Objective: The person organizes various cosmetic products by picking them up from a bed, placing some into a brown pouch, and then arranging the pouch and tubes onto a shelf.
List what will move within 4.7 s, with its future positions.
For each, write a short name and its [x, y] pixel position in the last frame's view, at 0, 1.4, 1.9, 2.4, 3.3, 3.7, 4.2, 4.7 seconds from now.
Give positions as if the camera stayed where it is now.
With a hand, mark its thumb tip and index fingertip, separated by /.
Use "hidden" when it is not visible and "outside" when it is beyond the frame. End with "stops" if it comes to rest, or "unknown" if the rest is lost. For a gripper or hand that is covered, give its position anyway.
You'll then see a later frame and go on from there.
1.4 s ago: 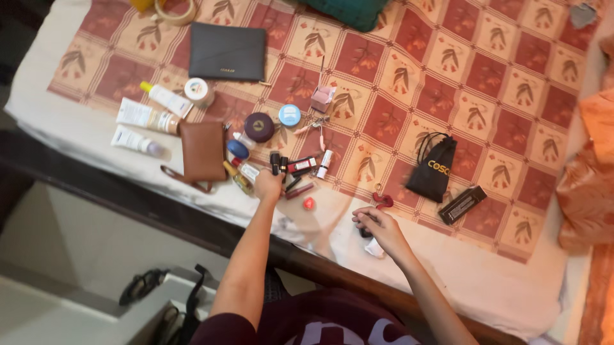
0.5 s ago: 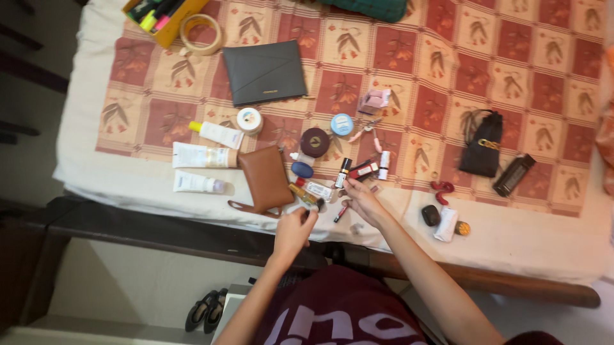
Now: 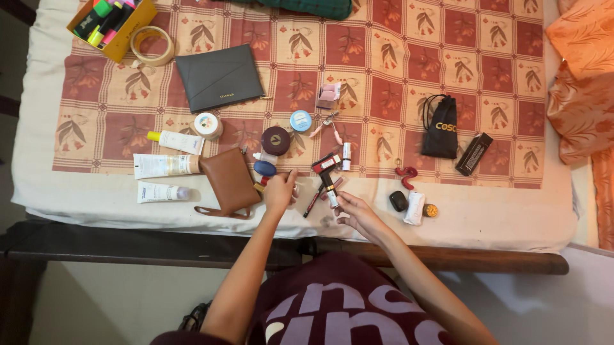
black and gold lipstick: [328, 187] [343, 188] [357, 210] [336, 213] [293, 221] [309, 216] [294, 219] [310, 212]
red rectangular lipstick: [326, 163] [326, 163] [326, 163] [326, 163] [322, 166] [313, 208] [298, 212] [314, 203]
left hand: [299, 172]/[300, 187] [307, 172]/[323, 168] [327, 198]/[331, 198] [325, 224]/[324, 215] [282, 198]/[294, 198] [296, 193]/[304, 193] [272, 198]/[292, 195] [295, 189]/[308, 190]
right hand: [339, 198]/[328, 195] [362, 190]/[359, 166] [345, 217]/[341, 198] [329, 211]/[329, 196] [324, 178]/[326, 169] [325, 204]/[324, 200] [333, 181]/[340, 191] [349, 173]/[336, 175]

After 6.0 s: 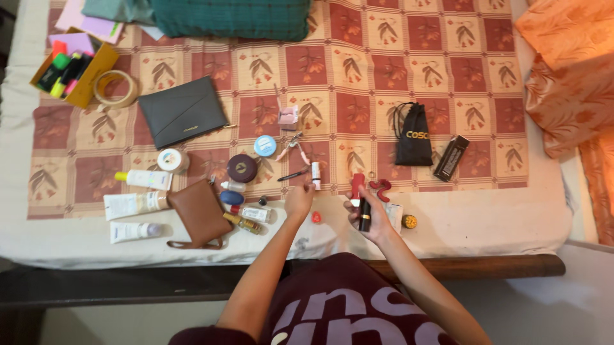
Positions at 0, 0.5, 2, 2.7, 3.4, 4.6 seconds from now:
black and gold lipstick: [365, 215] [362, 220] [402, 204] [367, 198] [348, 215] [357, 221]
red rectangular lipstick: [358, 189] [358, 191] [403, 181] [357, 173] [337, 190] [364, 184]
white creme lipstick: [316, 174] [331, 168] [373, 128] [340, 175] [309, 197] [332, 191]
left hand: [313, 185]/[308, 190] [323, 174]/[322, 181] [362, 133]/[369, 124] [336, 187]/[335, 154] [306, 207]/[299, 174] [338, 208]/[338, 172]
right hand: [362, 185]/[352, 192] [346, 198]/[354, 193] [392, 182]/[395, 183] [346, 178]/[345, 170] [325, 195]/[326, 181] [360, 183]/[353, 171]

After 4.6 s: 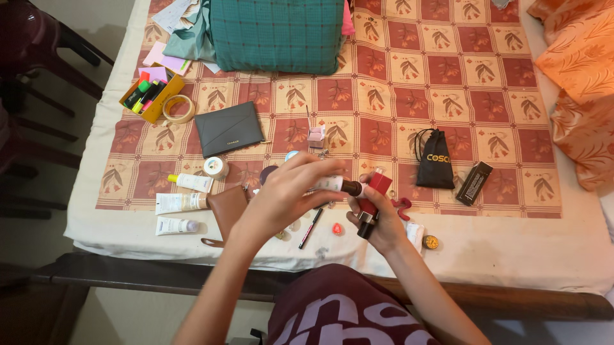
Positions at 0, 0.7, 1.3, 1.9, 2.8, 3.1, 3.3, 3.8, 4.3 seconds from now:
black and gold lipstick: [366, 226] [360, 231] [356, 233] [361, 224] [353, 228] [354, 230] [355, 229] [367, 232] [369, 224]
red rectangular lipstick: [374, 194] [369, 196] [364, 199] [383, 201] [370, 196] [369, 196] [370, 195] [384, 199] [389, 193]
white creme lipstick: [336, 184] [343, 188] [349, 192] [338, 187] [337, 172] [348, 184] [348, 183] [362, 188] [367, 178]
left hand: [339, 198]/[338, 163] [339, 198]/[367, 185] [340, 205]/[364, 167] [345, 191]/[341, 150] [324, 161]/[320, 151] [290, 146]/[309, 156] [271, 143]/[294, 146] [234, 141]/[254, 131] [308, 169]/[305, 154]
right hand: [369, 190]/[364, 181] [366, 193]/[355, 195] [362, 194]/[353, 187] [358, 205]/[372, 188] [361, 192]/[362, 184] [365, 194]/[360, 185] [365, 192]/[361, 184] [377, 196]/[374, 189] [384, 189]/[382, 181]

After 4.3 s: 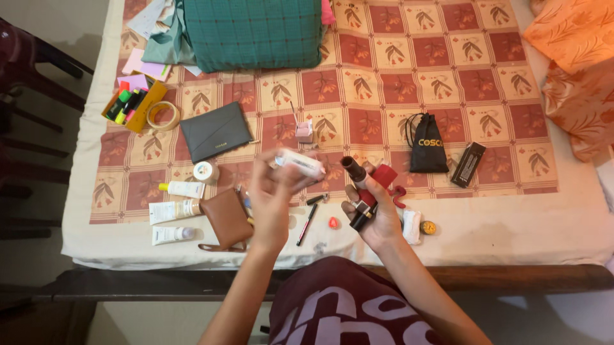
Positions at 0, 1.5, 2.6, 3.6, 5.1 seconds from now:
black and gold lipstick: [361, 218] [353, 226] [351, 223] [323, 226] [321, 229]
red rectangular lipstick: [378, 185] [368, 191] [370, 190] [306, 208] [307, 216]
white creme lipstick: [355, 172] [323, 167] [324, 178] [284, 208] [297, 217]
brown leather pouch: [226, 218] [226, 218] [226, 218] [226, 218] [220, 204]
left hand: [292, 169]/[288, 153] [311, 165]/[302, 145] [310, 174]/[312, 160] [283, 212]/[284, 207] [235, 204]/[204, 201]
right hand: [372, 182]/[370, 173] [360, 190]/[356, 180] [343, 194]/[358, 178] [300, 194]/[293, 198] [298, 217]/[295, 210]

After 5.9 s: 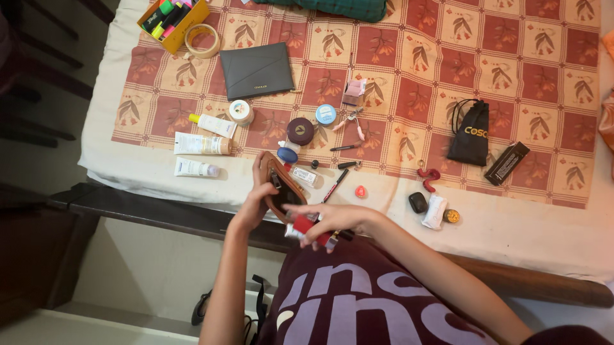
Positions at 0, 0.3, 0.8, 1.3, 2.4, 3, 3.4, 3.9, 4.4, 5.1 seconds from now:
black and gold lipstick: [345, 234] [358, 226] [359, 225] [396, 218] [362, 217] [355, 196] [363, 180] [320, 178] hidden hidden
red rectangular lipstick: [315, 231] [333, 215] [338, 208] [385, 198] [341, 203] [320, 181] [319, 177] [312, 185] [306, 192] hidden
mauve lip gloss tube: hidden hidden hidden hidden [322, 196] [326, 193] [325, 183] hidden hidden hidden
white creme lipstick: [296, 232] [318, 221] [324, 209] [373, 195] [328, 206] [327, 200] [325, 195] [320, 202] [316, 208] hidden
brown leather pouch: [282, 189] [285, 189] [292, 187] [238, 146] [307, 192] [310, 191] [309, 187] [317, 195] [303, 206] [249, 201]
left hand: [272, 190]/[261, 150] [271, 196]/[260, 149] [293, 185]/[263, 146] [269, 149]/[279, 165] [308, 188]/[298, 151] [305, 179]/[292, 152] [301, 176]/[286, 151] [310, 179]/[294, 158] [291, 194]/[276, 175] [249, 188]/[220, 181]
right hand: [306, 239]/[287, 206] [324, 218]/[300, 197] [330, 204]/[320, 198] [379, 191]/[370, 194] [332, 197]/[326, 203] [327, 167]/[320, 182] [371, 157]/[359, 145] [330, 157]/[322, 137] [357, 163]/[353, 161] [352, 163]/[357, 159]

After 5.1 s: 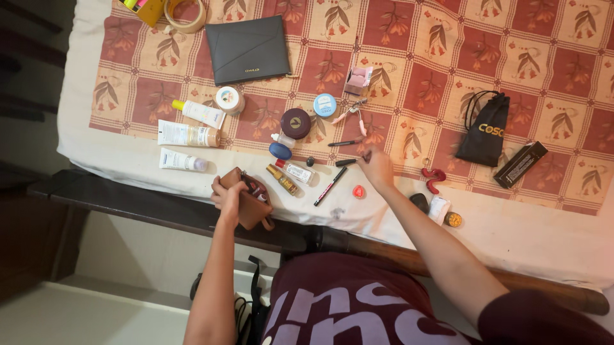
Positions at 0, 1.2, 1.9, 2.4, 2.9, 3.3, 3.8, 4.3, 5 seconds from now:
short black eyeliner pencil: [342, 144] [328, 163] [388, 160] [410, 177] [410, 171] [407, 168] [399, 158] [402, 180] [400, 187]
clear pencil cap: hidden [316, 188] [340, 183] hidden hidden hidden [356, 161] [357, 178] [361, 182]
left hand: [246, 186]/[215, 176] [333, 194]/[321, 185] [339, 190]/[345, 180] [325, 167]/[333, 163] [321, 136]/[317, 133] [316, 134]/[311, 128] [354, 168]/[356, 158] [341, 183]/[347, 171] [350, 190]/[354, 178]
right hand: [359, 159]/[365, 155] [324, 182]/[324, 179] [375, 175]/[373, 169] [400, 190]/[396, 190] [404, 188]/[400, 185] [404, 186]/[402, 182] [418, 173]/[414, 161] [431, 195]/[428, 180] [431, 203]/[431, 189]

